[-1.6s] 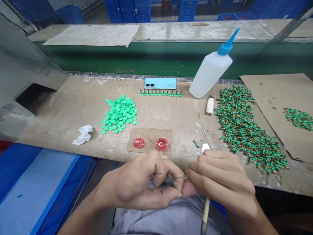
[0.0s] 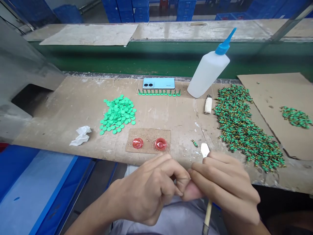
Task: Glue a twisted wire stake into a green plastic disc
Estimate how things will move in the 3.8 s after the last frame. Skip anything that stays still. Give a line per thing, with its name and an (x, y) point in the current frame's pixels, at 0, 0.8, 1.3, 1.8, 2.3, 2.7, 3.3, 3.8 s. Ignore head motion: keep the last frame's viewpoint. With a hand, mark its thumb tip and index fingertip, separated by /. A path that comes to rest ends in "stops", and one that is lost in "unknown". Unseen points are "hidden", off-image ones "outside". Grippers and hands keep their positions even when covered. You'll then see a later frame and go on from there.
thin wooden-handled glue applicator brush: (208, 213) (209, 215) (210, 214) (204, 212) (197, 210) (197, 198) (197, 197) (193, 196)
left hand: (169, 191)/(165, 202) (191, 203)/(169, 188) (181, 187)/(162, 190) (170, 176)/(168, 198) (168, 171)/(171, 187) (175, 177)/(168, 186) (178, 173)/(170, 167) (169, 169)/(169, 173)
right hand: (196, 180)/(186, 180) (191, 178)/(187, 181) (192, 178)/(187, 183) (189, 177)/(186, 179) (182, 173)/(186, 180) (181, 165)/(186, 170) (185, 170)/(188, 173) (187, 171)/(187, 174)

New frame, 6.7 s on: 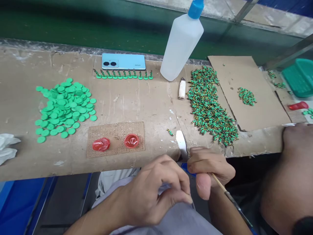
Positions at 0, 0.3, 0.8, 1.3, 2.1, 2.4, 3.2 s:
thin wooden-handled glue applicator brush: (222, 187) (216, 189) (214, 189) (214, 199) (216, 195) (214, 201) hidden
left hand: (190, 197)/(179, 198) (199, 198)/(188, 193) (181, 186)/(178, 195) (172, 190)/(171, 193) (183, 183)/(172, 185) (190, 189)/(176, 181) (176, 182)/(175, 188)
right hand: (200, 199)/(190, 176) (197, 198)/(187, 182) (193, 191)/(187, 182) (195, 186)/(188, 177) (189, 167)/(195, 168) (190, 184)/(191, 174) unknown

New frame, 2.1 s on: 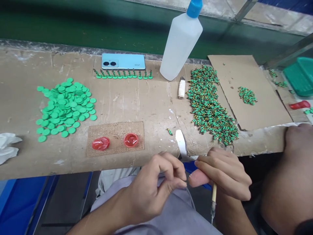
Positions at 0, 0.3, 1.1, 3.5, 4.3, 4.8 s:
thin wooden-handled glue applicator brush: (214, 194) (212, 199) hidden (229, 196) (222, 202) (223, 201)
left hand: (181, 182)/(170, 184) (188, 188)/(174, 179) (174, 181)/(173, 187) (196, 206)/(172, 215) (206, 203)/(196, 200) (195, 206)/(169, 196)
right hand: (188, 166)/(194, 167) (188, 183)/(189, 173) unknown

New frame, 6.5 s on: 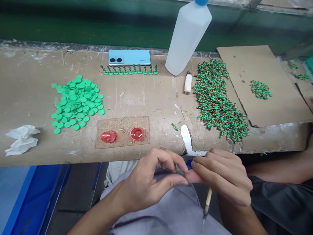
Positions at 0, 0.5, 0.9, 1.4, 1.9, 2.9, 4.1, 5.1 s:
thin wooden-handled glue applicator brush: (209, 198) (205, 201) (204, 202) (207, 200) (200, 196) (198, 201) (192, 197) (194, 197)
left hand: (187, 182)/(171, 173) (180, 179)/(172, 175) (172, 177)/(165, 185) (178, 181)/(162, 177) (174, 188)/(157, 177) (170, 181)/(155, 175) (177, 188)/(151, 176) (177, 189)/(161, 185)
right hand: (185, 175)/(188, 170) (185, 176)/(184, 174) (186, 175)/(185, 173) (182, 176)/(185, 173) (178, 182)/(179, 172) (178, 172)/(178, 170) (177, 170)/(177, 169) (178, 174)/(178, 169)

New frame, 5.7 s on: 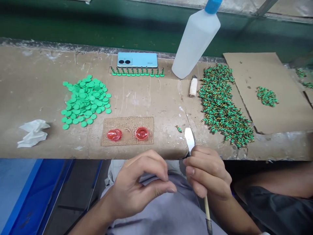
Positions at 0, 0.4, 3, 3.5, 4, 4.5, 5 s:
thin wooden-handled glue applicator brush: (207, 209) (200, 207) hidden hidden (168, 150) (177, 163) (174, 167)
left hand: (178, 189)/(168, 183) (171, 189)/(164, 184) unknown
right hand: (197, 190)/(185, 173) (190, 182)/(179, 174) unknown

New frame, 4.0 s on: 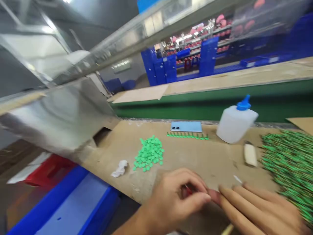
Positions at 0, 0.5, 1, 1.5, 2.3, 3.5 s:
thin wooden-handled glue applicator brush: (227, 230) outside outside outside outside outside
left hand: (216, 203)/(211, 202) (218, 212)/(208, 211) (211, 216)/(200, 211) (211, 217)/(196, 207) (199, 213)/(189, 209) (203, 213)/(199, 208)
right hand: (231, 213)/(217, 205) (227, 210)/(227, 220) (216, 216)/(224, 227) (220, 221)/(222, 224) (218, 209)/(224, 217) (220, 217)/(222, 220)

